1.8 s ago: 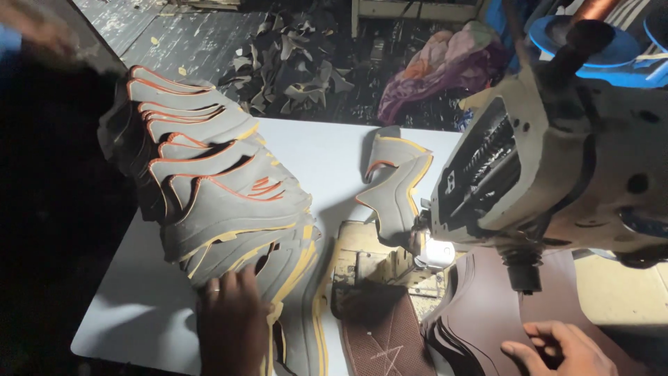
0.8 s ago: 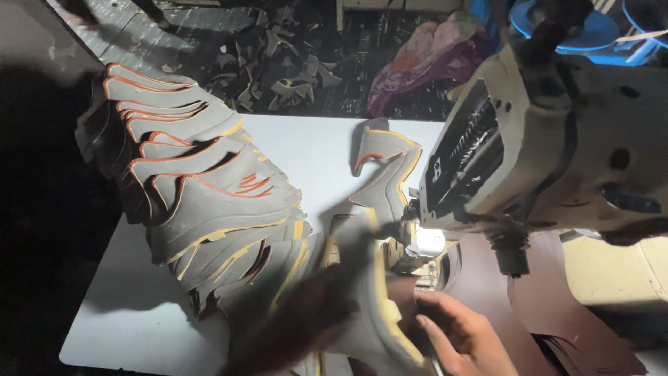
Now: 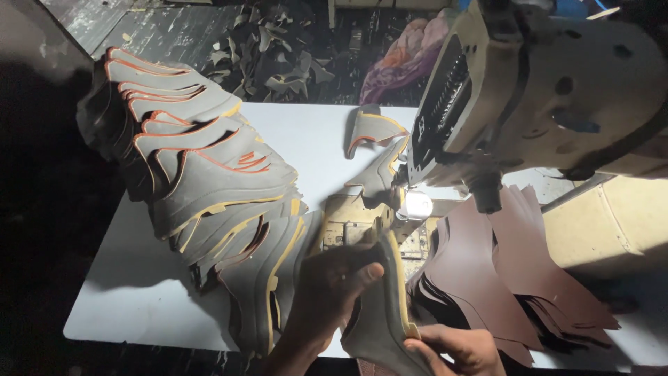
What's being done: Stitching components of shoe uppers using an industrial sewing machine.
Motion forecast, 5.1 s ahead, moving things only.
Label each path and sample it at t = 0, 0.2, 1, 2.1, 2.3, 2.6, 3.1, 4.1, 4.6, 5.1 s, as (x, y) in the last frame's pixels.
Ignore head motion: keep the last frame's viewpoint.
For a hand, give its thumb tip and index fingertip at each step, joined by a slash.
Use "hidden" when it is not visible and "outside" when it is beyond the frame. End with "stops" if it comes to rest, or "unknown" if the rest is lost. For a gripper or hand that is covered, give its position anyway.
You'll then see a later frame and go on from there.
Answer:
grey shoe upper panel: (378, 303) (378, 311) (365, 268) (361, 190) (362, 183) (359, 155) (335, 143) (338, 135) stops
grey shoe upper panel: hidden hidden hidden hidden hidden hidden hidden (307, 236) (369, 274) (365, 276)
brown lining piece: (470, 266) (470, 266) (470, 266) (470, 266) (470, 266) (470, 266) (470, 266) (402, 275) (394, 266) hidden
left hand: (380, 269)/(378, 255) (383, 271)/(381, 252) (381, 214)/(383, 200) (363, 216)/(353, 212) (370, 239)/(343, 243) (372, 216)/(374, 205) (374, 202)/(368, 193) (304, 267)/(296, 258) (367, 278)/(370, 258) (363, 257)/(357, 257)
right hand: (412, 348)/(409, 335) (406, 355)/(410, 344) (393, 319)/(393, 307) (396, 246)/(392, 236) (390, 261)/(386, 253) (387, 242)/(380, 239) (442, 247)/(452, 240) (428, 289)/(426, 272) (400, 308)/(393, 295) (394, 310)/(393, 294)

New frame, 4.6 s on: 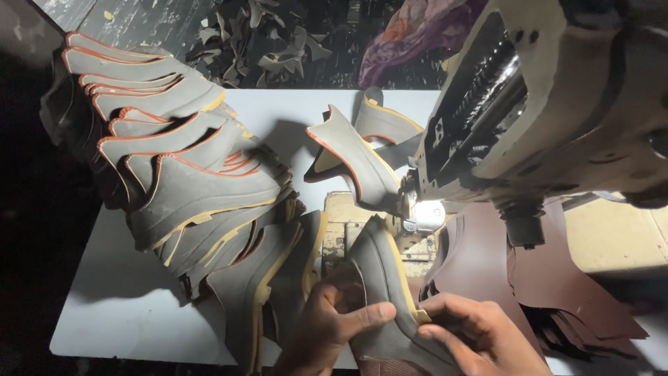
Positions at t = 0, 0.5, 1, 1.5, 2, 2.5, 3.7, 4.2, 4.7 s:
grey shoe upper panel: (386, 298) (382, 300) (386, 298) (386, 271) (383, 220) (379, 192) (380, 183) (389, 190) (379, 195)
left hand: (386, 308)/(388, 280) (379, 283)/(372, 279) (399, 247)/(395, 227) (384, 206)/(388, 181) (375, 244)/(377, 224) (383, 247)/(357, 250) (383, 192)/(389, 192) (388, 211)/(384, 197) (377, 218)/(376, 195)
right hand: (423, 336)/(413, 320) (416, 337)/(414, 318) (414, 345)/(415, 328) (422, 316)/(417, 302) (421, 250)/(414, 240) (410, 277)/(404, 270) (656, 282)/(645, 256) unknown

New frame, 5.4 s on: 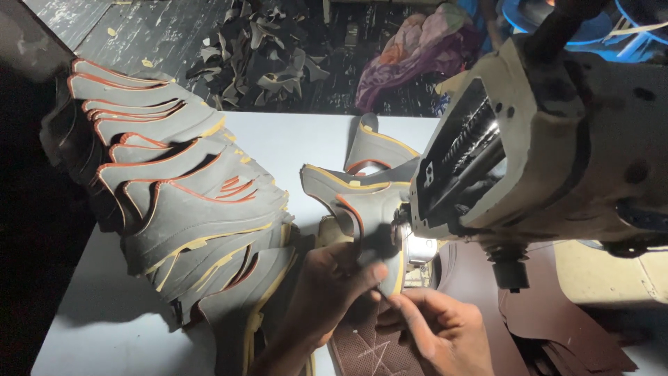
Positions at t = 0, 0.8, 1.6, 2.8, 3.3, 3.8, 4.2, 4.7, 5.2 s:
grey shoe upper panel: (378, 228) (362, 230) (362, 230) (362, 230) (362, 230) (362, 230) (362, 230) hidden hidden
grey shoe upper panel: hidden (245, 310) (256, 300) (372, 328) (367, 326) (374, 303) (373, 262) (370, 222) (363, 186)
brown lining piece: (472, 282) (472, 282) (477, 329) (376, 295) hidden hidden hidden hidden hidden
left hand: (382, 274)/(384, 259) (357, 309)/(345, 297) (266, 309)/(246, 321) (366, 311)/(365, 304) (380, 282)/(379, 267) (378, 253)/(379, 226) (377, 301)/(376, 271) (372, 273)/(372, 262) (378, 241)/(381, 229)
right hand: (395, 307)/(386, 301) (494, 346)/(519, 324) (525, 331)/(526, 319) (415, 370)/(415, 362) unknown

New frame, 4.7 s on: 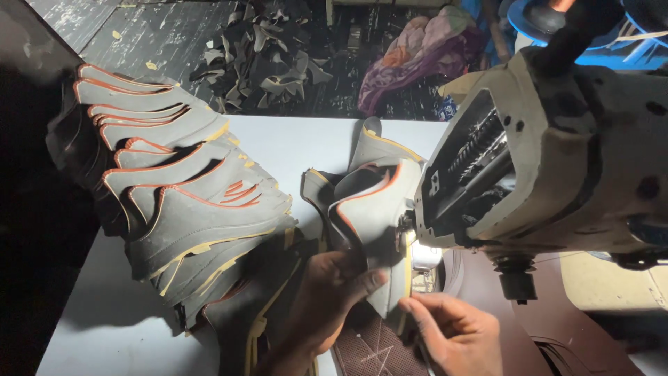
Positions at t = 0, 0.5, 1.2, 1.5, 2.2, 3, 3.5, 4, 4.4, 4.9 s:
grey shoe upper panel: (378, 225) (371, 190) (386, 158) stops
grey shoe upper panel: hidden (248, 309) (248, 309) (249, 309) (375, 310) (380, 326) (376, 321) (379, 304) (378, 259) (378, 222)
brown lining piece: (478, 284) (478, 284) (478, 284) (484, 318) (408, 311) hidden hidden hidden hidden hidden
left hand: (379, 275)/(378, 265) (385, 244)/(388, 232) (242, 325)/(224, 286) (253, 321)/(231, 289) (362, 316)/(374, 304) (375, 315)/(373, 303) (385, 282)/(385, 266) (380, 247)/(380, 223) (380, 302)/(378, 275) (376, 275)/(374, 265)
right hand: (411, 308)/(410, 296) (406, 277)/(397, 276) (501, 342)/(529, 321) (494, 335)/(523, 327) (425, 334)/(411, 319) (419, 370)/(415, 358) unknown

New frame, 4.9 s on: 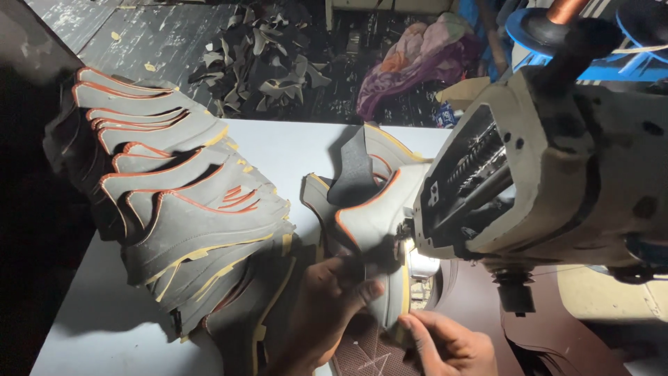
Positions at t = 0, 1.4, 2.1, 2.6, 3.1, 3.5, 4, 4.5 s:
grey shoe upper panel: (250, 313) (247, 314) (355, 322) (381, 319) (381, 331) (381, 336) (384, 338) (384, 302)
brown lining piece: (475, 298) (478, 323) (394, 321) hidden hidden hidden hidden hidden
left hand: (378, 284)/(376, 273) (244, 336)/(226, 300) (318, 322)/(333, 295) (329, 311)/(337, 277) (373, 327)/(361, 322) (380, 308)/(377, 287) (393, 304)/(395, 282) (386, 275)/(374, 229)
right hand: (411, 321)/(408, 313) (512, 342)/(521, 337) (426, 349)/(409, 323) (423, 372)/(416, 352) (430, 358)/(418, 337) outside/(418, 366) (416, 373)/(414, 359) (430, 341)/(426, 325)

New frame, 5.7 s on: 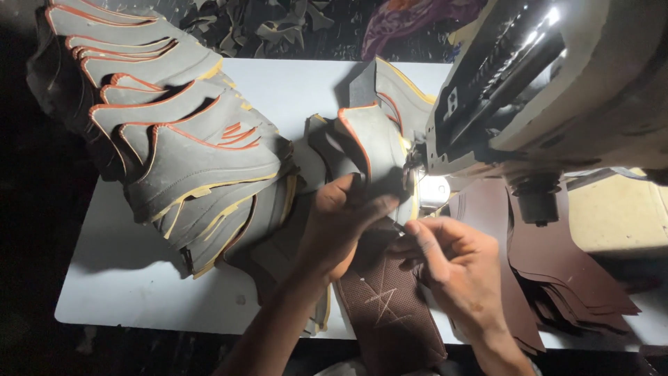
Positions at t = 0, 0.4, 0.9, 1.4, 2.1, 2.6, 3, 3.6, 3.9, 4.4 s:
grey shoe upper panel: (376, 157) (369, 135) (374, 129) (374, 129) (374, 129) (374, 129) (374, 129) hidden hidden hidden
grey shoe upper panel: hidden (277, 246) (308, 233) (375, 258) (384, 276) (384, 257) (387, 227) (383, 167) (387, 168) (385, 150)
brown lining piece: (482, 214) (482, 214) (484, 244) (427, 251) hidden hidden hidden hidden hidden hidden
left hand: (391, 202)/(393, 185) (375, 168)/(378, 159) (314, 249)/(298, 214) (352, 247)/(357, 247) (380, 237)/(379, 215) (395, 203)/(399, 189) (387, 178)/(390, 155) (381, 197)/(379, 175) (385, 211)/(385, 201) (393, 173)/(396, 159)
right hand: (411, 230)/(400, 229) (441, 230)/(444, 224) (506, 267)/(521, 265) (449, 279)/(447, 254) (416, 328)/(415, 310) (402, 317)/(404, 298) (422, 275)/(417, 262) (420, 223)/(412, 214) (412, 254)/(405, 246) (419, 205)/(408, 210)

